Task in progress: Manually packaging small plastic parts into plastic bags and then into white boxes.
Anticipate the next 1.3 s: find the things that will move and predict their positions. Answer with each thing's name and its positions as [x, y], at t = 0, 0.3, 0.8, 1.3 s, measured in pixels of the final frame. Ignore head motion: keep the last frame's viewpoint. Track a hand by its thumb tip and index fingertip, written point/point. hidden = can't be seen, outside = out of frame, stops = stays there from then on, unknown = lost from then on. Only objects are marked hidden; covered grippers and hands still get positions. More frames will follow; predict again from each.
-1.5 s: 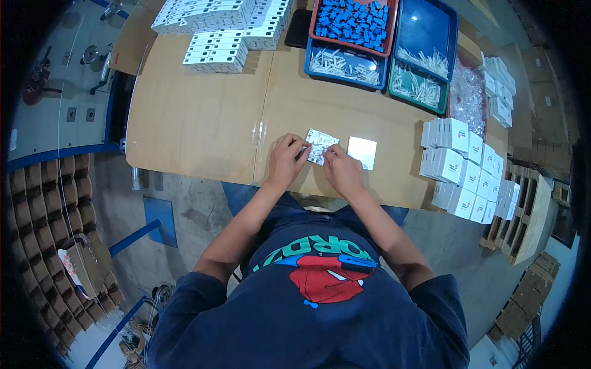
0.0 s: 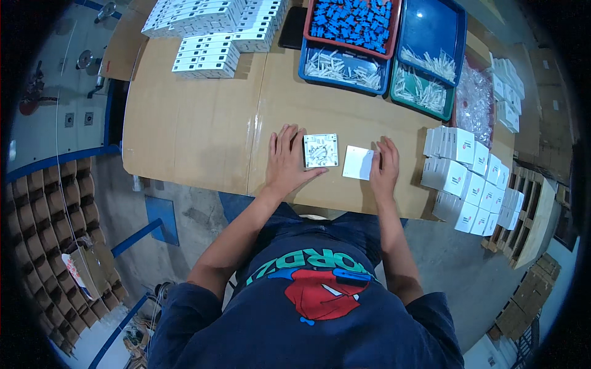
right hand: [375, 153]/[376, 145] [381, 151]/[382, 144] [381, 151]/[380, 145] [377, 116]/[381, 104]

